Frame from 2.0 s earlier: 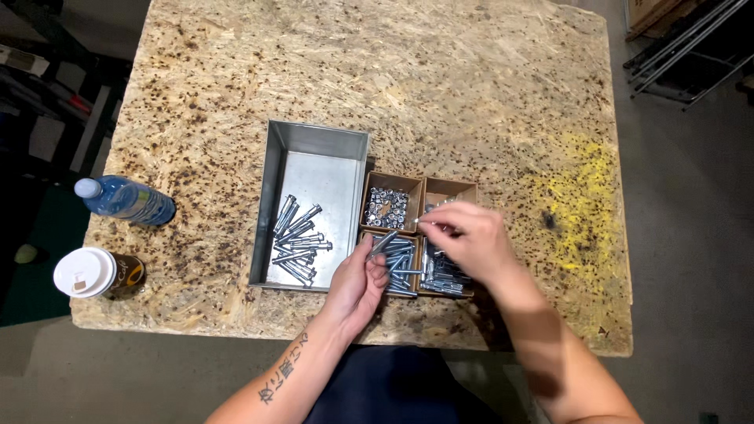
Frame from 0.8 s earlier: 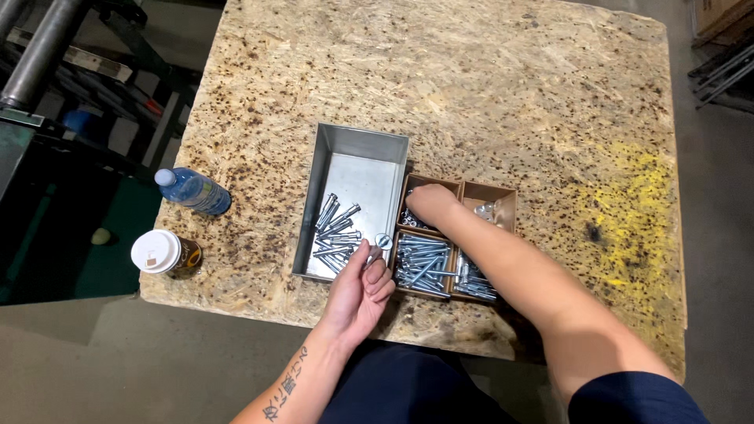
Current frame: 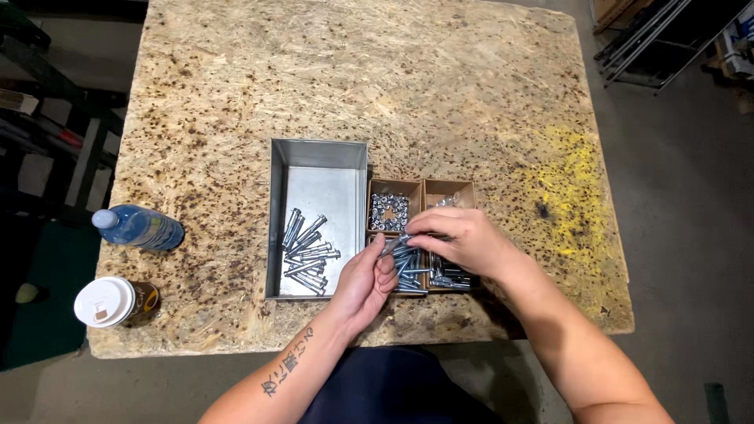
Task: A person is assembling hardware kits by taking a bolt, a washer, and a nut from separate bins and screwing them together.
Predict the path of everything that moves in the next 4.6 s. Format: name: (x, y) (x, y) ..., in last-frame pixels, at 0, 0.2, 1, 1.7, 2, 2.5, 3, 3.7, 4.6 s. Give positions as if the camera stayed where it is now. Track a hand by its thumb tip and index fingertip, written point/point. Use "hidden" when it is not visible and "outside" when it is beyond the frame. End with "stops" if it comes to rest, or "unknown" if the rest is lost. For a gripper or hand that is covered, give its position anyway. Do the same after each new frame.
steel anchor bolt: (394, 245) (401, 250) (405, 253) (402, 246) (409, 246) (409, 249) (408, 255) (410, 259) (405, 252)
steel hex nut: (406, 236) (414, 242) (422, 243) (416, 237) (421, 237) (428, 242) (426, 249) hidden hidden
left hand: (380, 234)/(385, 252) (390, 236)/(396, 257) (396, 238)/(408, 262) (392, 233)/(404, 258) (396, 233)/(409, 258) (399, 233)/(412, 258) (402, 239)/(415, 262) (403, 242)/(412, 267) (397, 235)/(409, 260)
right hand: (412, 238)/(406, 232) (415, 245)/(412, 239) (419, 244)/(416, 236) (438, 266)/(474, 268) (446, 263)/(443, 236) (435, 239)/(422, 226) (429, 248)/(444, 251) (422, 246)/(438, 246) (420, 239)/(440, 242)

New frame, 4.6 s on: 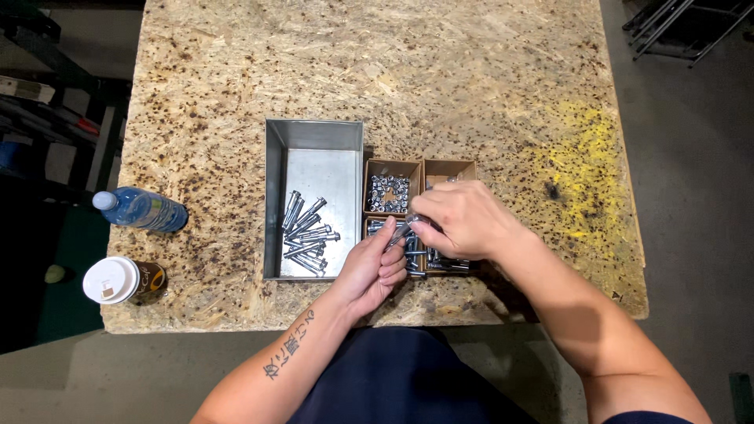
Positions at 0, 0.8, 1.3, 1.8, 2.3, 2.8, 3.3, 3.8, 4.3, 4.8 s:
steel anchor bolt: hidden hidden hidden hidden (376, 233) (406, 224) (398, 222) (395, 233) (368, 225) (372, 212)
metal anchor sleeve: hidden hidden hidden (470, 246) (475, 235) (460, 222) (447, 218) (399, 225) (373, 220) (376, 207)
left hand: (391, 216)/(403, 241) (391, 220)/(400, 240) (332, 220)/(325, 224) (388, 248)/(377, 239) (381, 236)/(378, 230) (378, 224)/(380, 219) (374, 222)/(378, 218) (386, 223)/(400, 242) (365, 218)/(371, 227) (363, 214)/(362, 227)
right hand: (411, 220)/(434, 223) (416, 213)/(430, 230) (462, 217)/(472, 225) (478, 255)/(480, 249) (478, 245)/(481, 236) (475, 226)/(477, 215) (464, 221)/(465, 209) (446, 185)/(440, 172) (447, 187)/(443, 192) (448, 194)/(443, 199)

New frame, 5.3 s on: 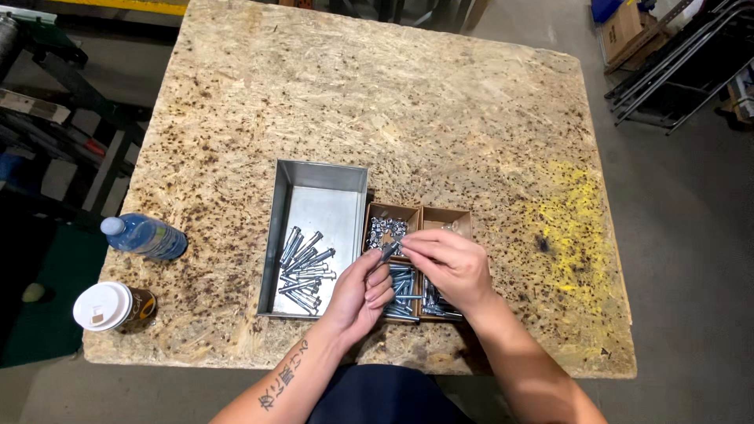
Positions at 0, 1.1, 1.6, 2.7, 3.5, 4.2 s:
steel anchor bolt: (386, 253) (350, 260) (377, 256) (398, 268) (396, 276) (394, 273)
flat metal washer: (399, 245) (360, 249) (387, 250) hidden hidden hidden
steel hex nut: hidden hidden (390, 245) (414, 261) stops
left hand: (381, 251)/(372, 266) (345, 257)/(337, 270) (367, 258)/(360, 267) (389, 263)/(381, 275) (393, 268)/(406, 285) (395, 263)/(401, 277)
right hand: (405, 249)/(399, 247) (388, 235)/(388, 239) (395, 246)/(388, 234) (413, 265)/(405, 256) (415, 273)/(405, 268) (420, 283)/(445, 278)

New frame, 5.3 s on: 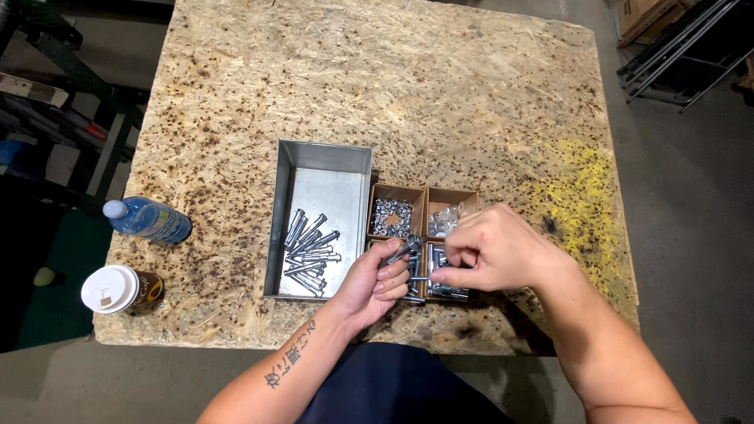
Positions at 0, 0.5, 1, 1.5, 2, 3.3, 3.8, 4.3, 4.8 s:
steel anchor bolt: (398, 252) (405, 256) (329, 236) (344, 238) stops
steel anchor bolt: hidden hidden hidden hidden (392, 277) (385, 265) (382, 254) (400, 241) (391, 238)
metal anchor sleeve: hidden hidden hidden (468, 282) (470, 264) (390, 264) (385, 250) (404, 238) hidden
flat metal washer: hidden hidden hidden hidden hidden hidden hidden (421, 228) (403, 227)
left hand: (400, 242)/(408, 256) (408, 244)/(398, 258) (334, 247)/(330, 243) (394, 304)/(381, 293) (386, 284)/(385, 278) (379, 249)/(374, 279) (368, 242)/(370, 268) (384, 231)/(405, 246) (373, 234)/(394, 248)
right hand: (435, 276)/(461, 269) (426, 257)/(424, 242) (466, 270)/(468, 267) (475, 294)/(473, 283) (478, 275)/(479, 260) (451, 222)/(448, 220) (452, 230)/(454, 228) (423, 236)/(420, 237) (412, 242)/(411, 237)

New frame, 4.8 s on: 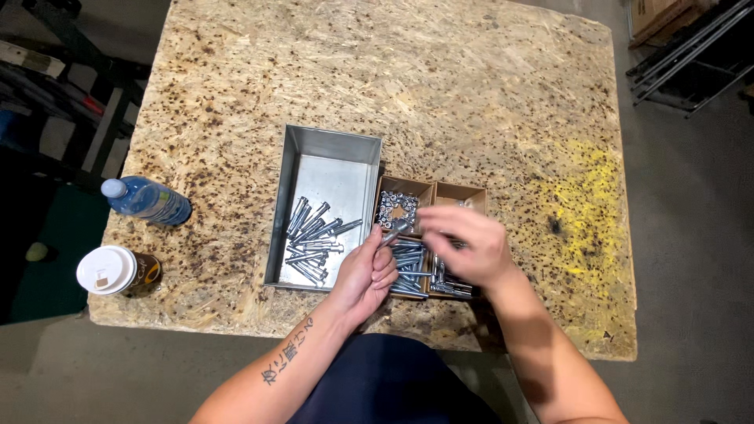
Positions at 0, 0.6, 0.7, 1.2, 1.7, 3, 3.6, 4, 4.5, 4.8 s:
steel anchor bolt: (396, 231) (361, 240) (364, 239) (365, 233) (382, 229) (405, 246) (408, 247) (405, 244) (403, 244) hidden
flat metal washer: (409, 220) (369, 231) (372, 232) (373, 225) (393, 221) hidden hidden hidden hidden hidden
steel hex nut: hidden hidden hidden hidden (398, 215) (423, 240) (426, 242) (421, 238) (418, 240) hidden
left hand: (378, 226)/(399, 241) (345, 231)/(367, 245) (347, 232)/(368, 247) (350, 226)/(371, 240) (364, 224)/(384, 237) (392, 235)/(411, 254) (396, 233)/(417, 252) (391, 231)/(412, 250) (385, 228)/(405, 248) (324, 225)/(327, 231)
right hand: (418, 236)/(417, 231) (391, 205)/(392, 208) (391, 207)/(394, 209) (391, 214)/(393, 217) (402, 219)/(403, 205) (410, 247)/(443, 246) (426, 242)/(451, 248) (428, 259)/(425, 209) (431, 269)/(427, 202) (477, 244)/(477, 245)

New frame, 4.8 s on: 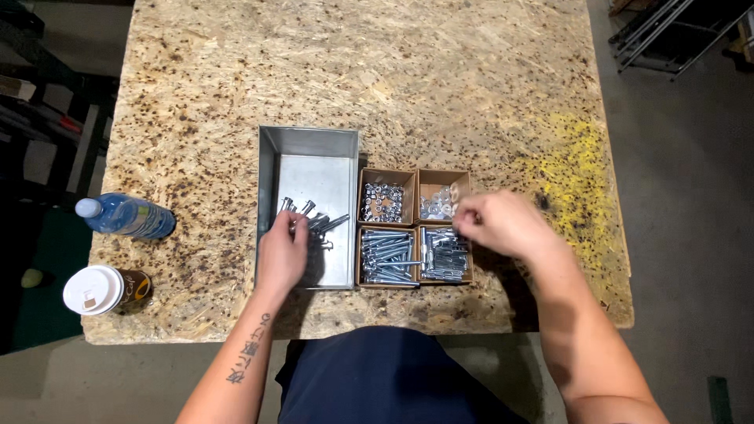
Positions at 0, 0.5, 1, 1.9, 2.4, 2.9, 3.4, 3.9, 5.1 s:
steel anchor bolt: hidden hidden (402, 256) (404, 253) (362, 239) (367, 230) (386, 222) (361, 231) (359, 224)
metal anchor sleeve: hidden hidden (453, 229) (412, 252) (366, 236) (371, 227) (389, 220) hidden hidden
flat metal washer: hidden hidden hidden hidden hidden hidden (403, 213) (369, 223) (367, 217)
left hand: (309, 222)/(312, 228) (382, 272)/(377, 267) (393, 265)/(386, 265) (399, 242)/(409, 254) (352, 227)/(361, 247) (352, 225)/(375, 225) (374, 220)/(390, 229) (352, 225)/(368, 236) (347, 221)/(362, 231)
right hand: (462, 226)/(462, 227) (453, 254)/(446, 247) (458, 238)/(457, 225) (394, 259)/(395, 230) (436, 205)/(435, 202) (443, 204)/(444, 214) (407, 218)/(405, 219) (399, 182)/(395, 177) (395, 193)/(387, 184)

